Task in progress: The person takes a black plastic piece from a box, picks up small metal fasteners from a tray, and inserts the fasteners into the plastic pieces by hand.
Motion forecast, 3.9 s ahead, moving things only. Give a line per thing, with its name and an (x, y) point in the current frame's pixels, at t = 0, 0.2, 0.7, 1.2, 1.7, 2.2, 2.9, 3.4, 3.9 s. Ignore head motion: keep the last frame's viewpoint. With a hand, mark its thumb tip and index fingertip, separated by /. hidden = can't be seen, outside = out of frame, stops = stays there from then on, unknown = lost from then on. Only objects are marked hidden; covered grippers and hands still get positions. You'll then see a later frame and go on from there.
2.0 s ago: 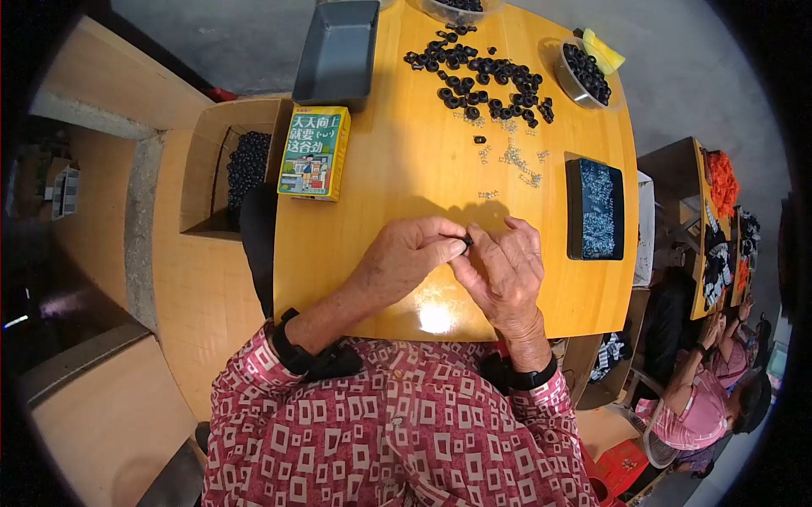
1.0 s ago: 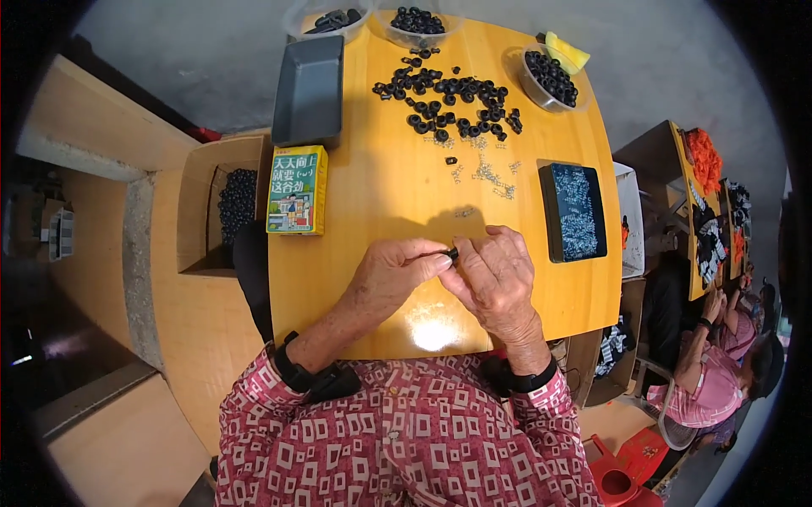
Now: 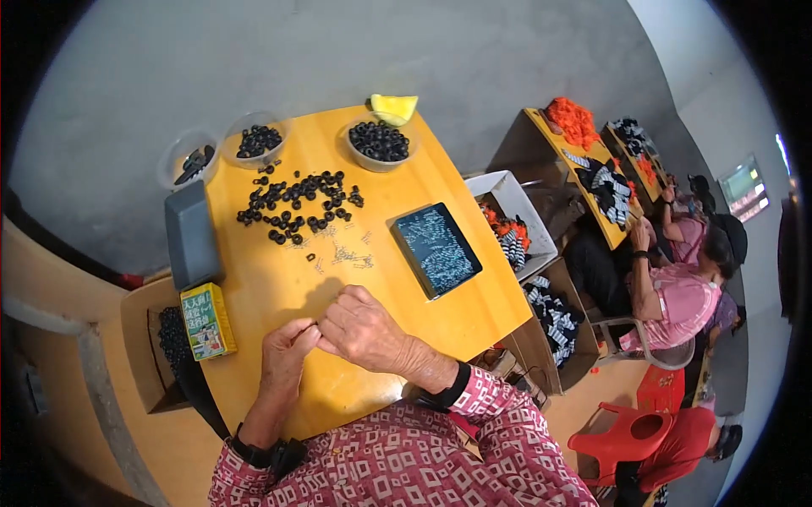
left hand: (319, 333)/(325, 326) (316, 330)/(323, 323) (329, 331)/(336, 330) (331, 332)/(337, 330) (330, 327)/(341, 326) (338, 336)/(342, 333) (322, 308)/(339, 307) (310, 295)/(335, 287) (348, 303)/(354, 300)
right hand: (324, 335)/(334, 327) (321, 335)/(334, 326) (333, 335)/(348, 326) (337, 333)/(345, 325) (334, 326)/(348, 321) (334, 331)/(349, 326) (332, 329)/(340, 324) (336, 319)/(351, 311) (348, 313)/(364, 303)

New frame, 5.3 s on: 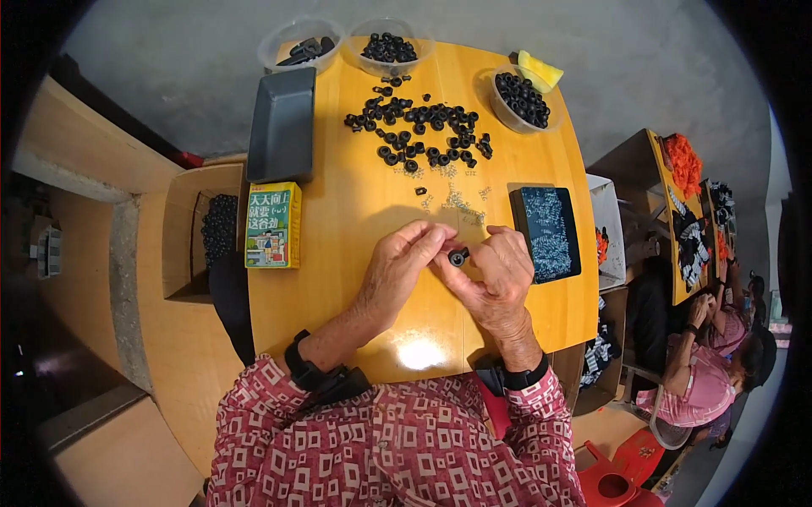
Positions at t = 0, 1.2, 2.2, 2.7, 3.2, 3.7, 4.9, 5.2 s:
round black plastic cord-lock housing: (457, 257) (448, 246) (450, 251) (445, 261) (417, 262) (398, 264) (433, 258) (426, 259)
small black plastic plunger insert: (464, 252) (451, 242) (457, 245) hidden hidden hidden (436, 253) (429, 253)
left hand: (436, 228)/(454, 235) (440, 247)/(443, 242) (436, 250)/(442, 243) (436, 264)/(436, 254) (418, 223)/(435, 224) (401, 211)/(426, 210) (423, 259)/(430, 254) (419, 262)/(425, 255)
right hand: (446, 253)/(468, 256) (437, 251)/(460, 254) (444, 256)/(467, 258) (439, 266)/(457, 264) (415, 271)/(434, 261) (396, 276)/(418, 269) (425, 266)/(445, 258) (424, 268)/(435, 252)

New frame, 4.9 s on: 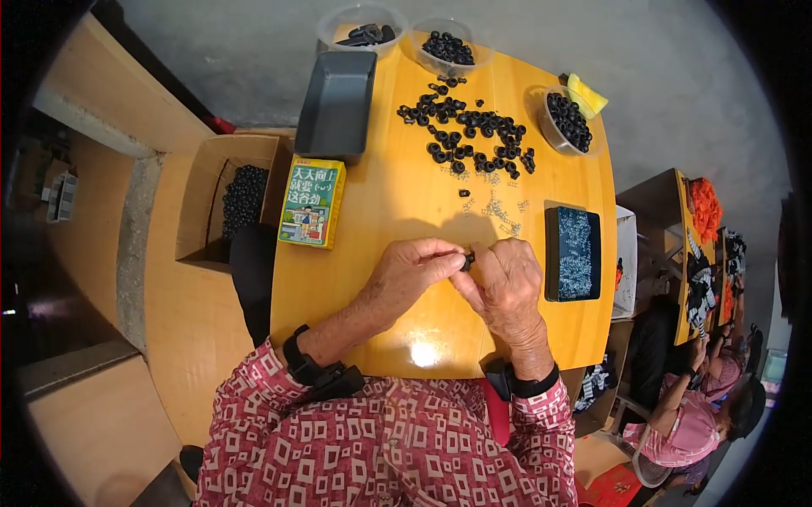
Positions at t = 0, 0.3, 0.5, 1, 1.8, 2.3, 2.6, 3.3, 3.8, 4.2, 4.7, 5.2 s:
round black plastic cord-lock housing: (467, 261) (459, 260) (460, 258) (456, 259) (452, 243) (460, 252) (459, 249) (462, 254) (471, 267) (472, 265) (473, 265) (451, 249)
small metal spring: hidden hidden hidden hidden (464, 265) (471, 264) (471, 266) (485, 269) (486, 274) (488, 271) (490, 272) (512, 286)
left hand: (457, 260)/(463, 256) (452, 262)/(457, 257) (451, 263)/(456, 258) (449, 265)/(461, 254) (449, 255)/(457, 237) (457, 258)/(462, 246) (464, 258)/(463, 246) (461, 263)/(470, 250) (462, 268)/(477, 258) (467, 270)/(477, 257) (467, 270)/(477, 257) (451, 259)/(459, 246)
right hand: (458, 267)/(479, 262) (457, 269)/(471, 255) (463, 270)/(471, 247) (477, 262)/(483, 251) (474, 262)/(470, 244) (480, 271)/(492, 238) (475, 269)/(490, 235) (485, 275)/(494, 268) (482, 279)/(494, 272) (484, 277)/(498, 271) (485, 279)/(498, 271) (505, 289)/(517, 282)

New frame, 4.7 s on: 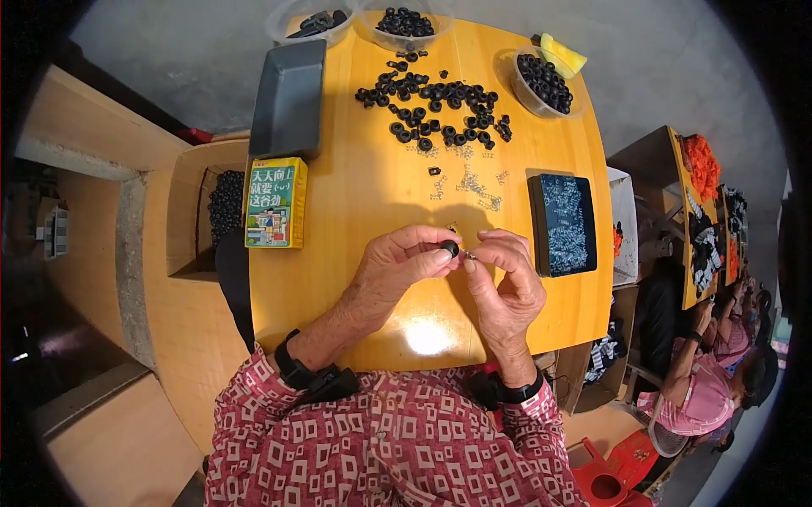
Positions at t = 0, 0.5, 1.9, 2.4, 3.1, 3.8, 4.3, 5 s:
round black plastic cord-lock housing: (449, 248) (425, 234) (444, 267) (440, 264) (421, 246) (421, 241) (429, 240) (429, 243)
small black plastic plunger insert: hidden (448, 232) (448, 232) (448, 232) (448, 233) (439, 245) (432, 254) (433, 263)
small metal spring: (468, 255) (494, 267) (454, 271) (450, 272) hidden hidden hidden hidden
left hand: (442, 254)/(453, 239) (426, 245)/(434, 229) (437, 274)/(448, 260) (434, 269)/(445, 255) (415, 251)/(425, 240) (415, 245)/(425, 236) (423, 247)/(431, 234) (424, 254)/(430, 236)
right hand: (464, 262)/(477, 253) (487, 271)/(499, 262) (463, 276)/(469, 268) (455, 281)/(461, 265) (454, 246)/(461, 231) (467, 244)/(469, 234) (440, 259)/(445, 252) (437, 270)/(444, 259)

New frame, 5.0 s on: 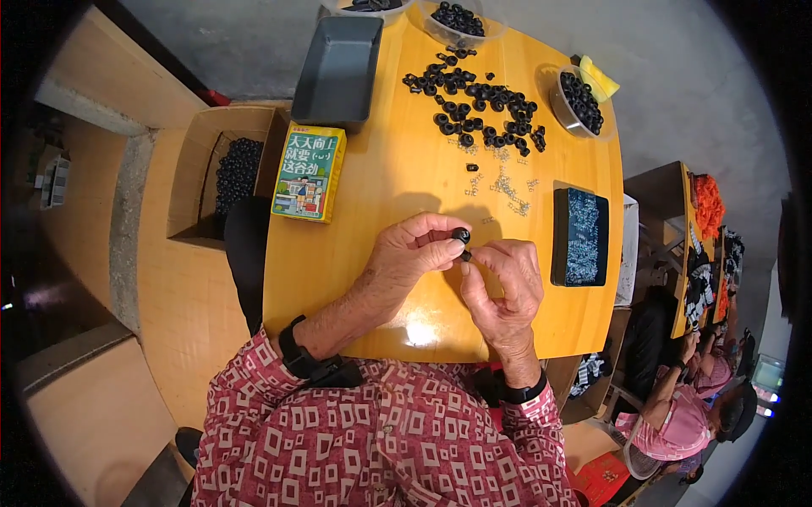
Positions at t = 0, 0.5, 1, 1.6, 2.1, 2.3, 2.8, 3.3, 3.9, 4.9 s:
round black plastic cord-lock housing: (461, 236) (457, 237) (462, 242) (462, 248) (469, 260) (466, 262) (466, 260) (463, 260) (465, 264) (474, 267)
small black plastic plunger insert: (466, 256) (457, 259) (462, 263) (484, 257) (484, 260) (481, 259) (475, 261) (470, 255) (472, 257) (480, 259)
left hand: (456, 246)/(462, 230) (452, 243)/(459, 230) (455, 247)/(462, 235) (456, 252)/(465, 242) (461, 262)/(472, 252) (461, 264)/(471, 254) (458, 265)/(469, 253) (458, 260)/(468, 251) (459, 261)/(468, 258) (466, 263)/(475, 259)
right hand: (467, 263)/(477, 253) (465, 267)/(473, 250) (466, 272)/(475, 257) (483, 263)/(493, 253) (489, 268)/(496, 252) (488, 269)/(493, 251) (482, 272)/(484, 251) (470, 271)/(476, 247) (463, 279)/(478, 247) (465, 277)/(482, 242)

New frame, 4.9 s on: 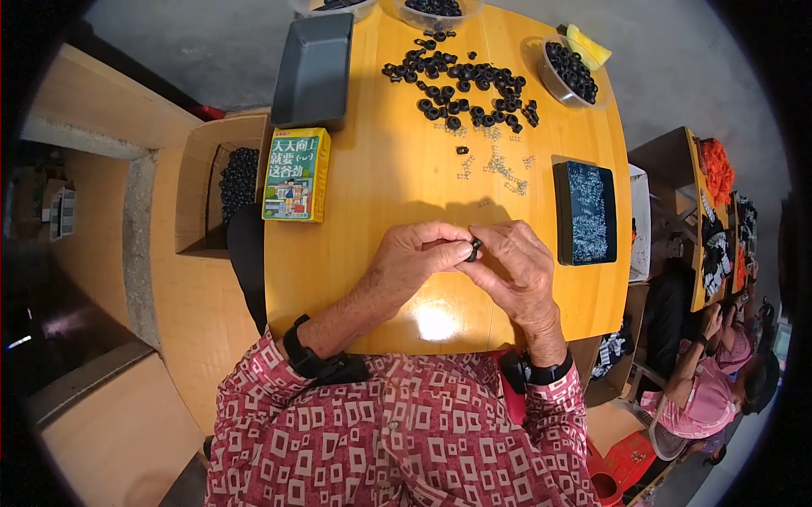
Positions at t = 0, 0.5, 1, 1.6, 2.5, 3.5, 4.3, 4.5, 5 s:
small black plastic plunger insert: (477, 243) (477, 250) (476, 256) (474, 254) (470, 250) (470, 257) stops
left hand: (463, 249)/(473, 245) (464, 260)/(469, 250) (462, 264)/(467, 252) (466, 258)/(468, 249) (457, 259)/(461, 255) (457, 266)/(461, 255) (455, 271)/(460, 259) (458, 270)/(463, 257) (457, 263)/(461, 252)
right hand: (464, 264)/(477, 226) (468, 268)/(481, 239) (476, 270)/(482, 248) (472, 266)/(484, 243) (461, 262)/(477, 238) (469, 271)/(477, 246) (475, 271)/(479, 259) (476, 274)/(479, 260) (470, 274)/(475, 252)

